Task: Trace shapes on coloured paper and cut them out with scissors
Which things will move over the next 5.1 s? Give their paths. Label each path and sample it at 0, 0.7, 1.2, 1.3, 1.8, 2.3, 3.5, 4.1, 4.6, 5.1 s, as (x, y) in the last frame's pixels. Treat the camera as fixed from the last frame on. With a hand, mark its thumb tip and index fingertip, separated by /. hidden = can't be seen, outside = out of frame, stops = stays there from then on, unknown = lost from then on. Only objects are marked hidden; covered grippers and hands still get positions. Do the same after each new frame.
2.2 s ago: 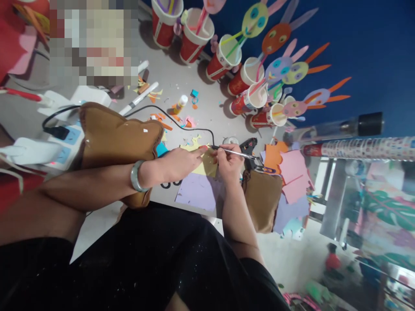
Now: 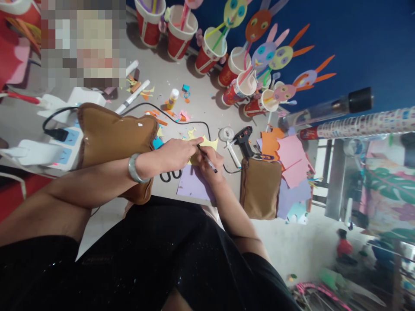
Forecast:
pen with black grip: (207, 159) (215, 158) (218, 153) (218, 153) (217, 156) (214, 158) (199, 118) (202, 115) (211, 120) (220, 123)
right hand: (199, 152)/(196, 151) (204, 150)/(204, 150) (208, 147)/(208, 145) (208, 147)/(208, 146) (206, 150)/(205, 150) (203, 151)/(203, 149) (196, 133)/(199, 136) (197, 132)/(200, 135) (202, 129)/(202, 132) (207, 133)/(209, 134)

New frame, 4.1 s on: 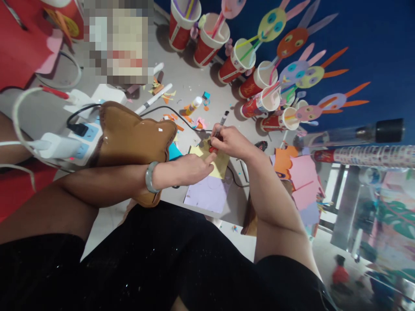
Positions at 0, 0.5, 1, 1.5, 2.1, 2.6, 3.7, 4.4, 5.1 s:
yellow paper sheet: (217, 164) (217, 164) (217, 163) (216, 164) (217, 167) (212, 164) (212, 164) (212, 164) (209, 163)
pen with black grip: (220, 125) (228, 131) (238, 136) (251, 149) (227, 164) (258, 142) (278, 163) hidden hidden
small red paper template: (213, 150) (214, 149) (214, 149) (213, 148) (239, 140) (257, 135) (277, 152) hidden hidden
left hand: (201, 168)/(203, 168) (200, 168)/(203, 168) (199, 166)/(204, 167) (200, 164)/(205, 163) (208, 161)/(212, 159) (200, 168)/(200, 171) (219, 143)/(220, 142) (217, 136)/(219, 135) (207, 151)/(211, 141)
right hand: (213, 141)/(215, 145) (218, 139)/(218, 142) (222, 143)/(224, 144) (234, 144)/(232, 144) (218, 151)/(216, 145) (256, 135)/(254, 126) (273, 152)/(271, 145) (238, 164)/(239, 155) (183, 176)/(187, 176)

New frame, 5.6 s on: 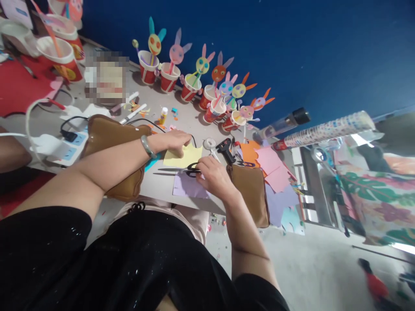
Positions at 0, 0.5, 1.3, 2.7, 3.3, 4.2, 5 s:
yellow paper sheet: (184, 156) (200, 143) (217, 140) (221, 146) (221, 145) (216, 140) (217, 109)
black-handled scissors: (184, 172) (249, 148) (245, 146) (246, 147) (246, 148) (253, 151) (209, 149)
left hand: (180, 154)/(187, 145) (199, 143)/(199, 135) (208, 122)/(205, 132) (200, 153)/(201, 147) (195, 156)/(198, 151) (205, 145)/(201, 142) (211, 125)/(202, 122)
right hand: (199, 171)/(197, 171) (233, 146)/(230, 150) (223, 151)/(230, 154) (226, 149)/(235, 156) (225, 151)/(234, 156) (232, 148)/(235, 153) (196, 162)/(202, 164)

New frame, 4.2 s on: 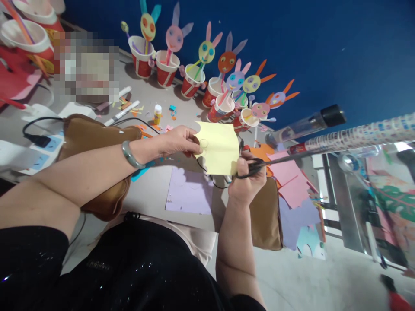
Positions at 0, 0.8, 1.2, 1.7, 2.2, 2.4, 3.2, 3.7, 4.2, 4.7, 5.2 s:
yellow paper sheet: (218, 148) (218, 110) (220, 127) (221, 129) (220, 129) (220, 129) (220, 127) (218, 124) (212, 120) stops
black-handled scissors: (266, 164) (208, 160) (210, 159) (210, 158) stops
left hand: (203, 153)/(199, 148) (210, 130)/(199, 124) (217, 143)/(203, 135) (218, 144)/(203, 137) (216, 145)/(202, 139) (216, 145)/(203, 138) (215, 145)/(204, 139) (216, 147)/(205, 138) (210, 146)/(203, 138) stops
right hand: (239, 157)/(242, 163) (191, 174)/(200, 175) (195, 174)/(199, 174) (197, 172)/(197, 174) stops

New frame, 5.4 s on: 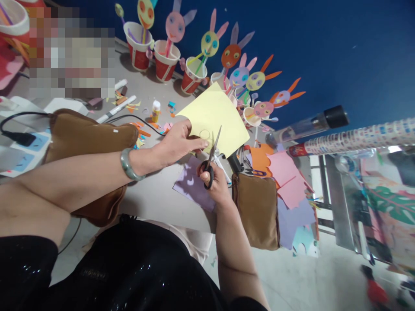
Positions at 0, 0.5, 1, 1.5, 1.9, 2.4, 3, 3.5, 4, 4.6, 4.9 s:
yellow paper sheet: (214, 118) (217, 119) (218, 120) (222, 120) (222, 123) (221, 126) (217, 125) (215, 127) (216, 127) (212, 125) (205, 128)
black-handled scissors: (211, 156) (211, 157) (211, 157) (212, 157) (212, 158) (211, 158) (210, 157) (209, 158) (209, 158) (207, 158) (201, 167)
left hand: (211, 146)/(206, 136) (210, 146)/(206, 132) (210, 145)/(205, 130) (210, 145)/(206, 129) (207, 143)/(203, 129) (206, 142)/(202, 128) (208, 146)/(204, 135) (209, 142)/(206, 132) (208, 142)/(199, 136) (204, 138)/(209, 137) (200, 127)/(206, 122)
right hand: (200, 173)/(201, 176) (201, 174)/(203, 177) (200, 175)/(202, 178) (200, 175)/(203, 178) (199, 174)/(204, 179) (198, 175)/(203, 178) (197, 174)/(201, 177) (197, 175)/(201, 177) (199, 174)/(200, 177) (198, 175)/(198, 177) (199, 190)/(205, 189)

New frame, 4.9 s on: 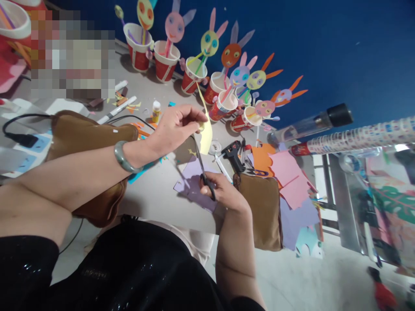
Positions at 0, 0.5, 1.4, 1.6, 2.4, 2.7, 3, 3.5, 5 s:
yellow paper sheet: (205, 128) (210, 140) (216, 130) (223, 124) (229, 122) (230, 117) (227, 119) (228, 118) (222, 132)
black-handled scissors: (202, 167) (212, 165) (208, 165) (208, 165) (208, 165) (208, 165) (208, 164) (208, 162) (209, 160)
left hand: (201, 127)/(206, 122) (198, 133)/(209, 128) (199, 138)/(213, 131) (198, 137)/(213, 130) (201, 134)/(214, 129) (202, 133)/(212, 127) (202, 133)/(211, 125) (202, 135)/(212, 123) (205, 134)/(211, 120)
right hand: (199, 191)/(206, 190) (209, 184)/(209, 186) (210, 184)/(207, 190) (209, 183)/(207, 189) (211, 183)/(207, 191) (210, 183)/(206, 191) (209, 183)/(204, 190) (206, 181)/(203, 187) (205, 176)/(203, 187)

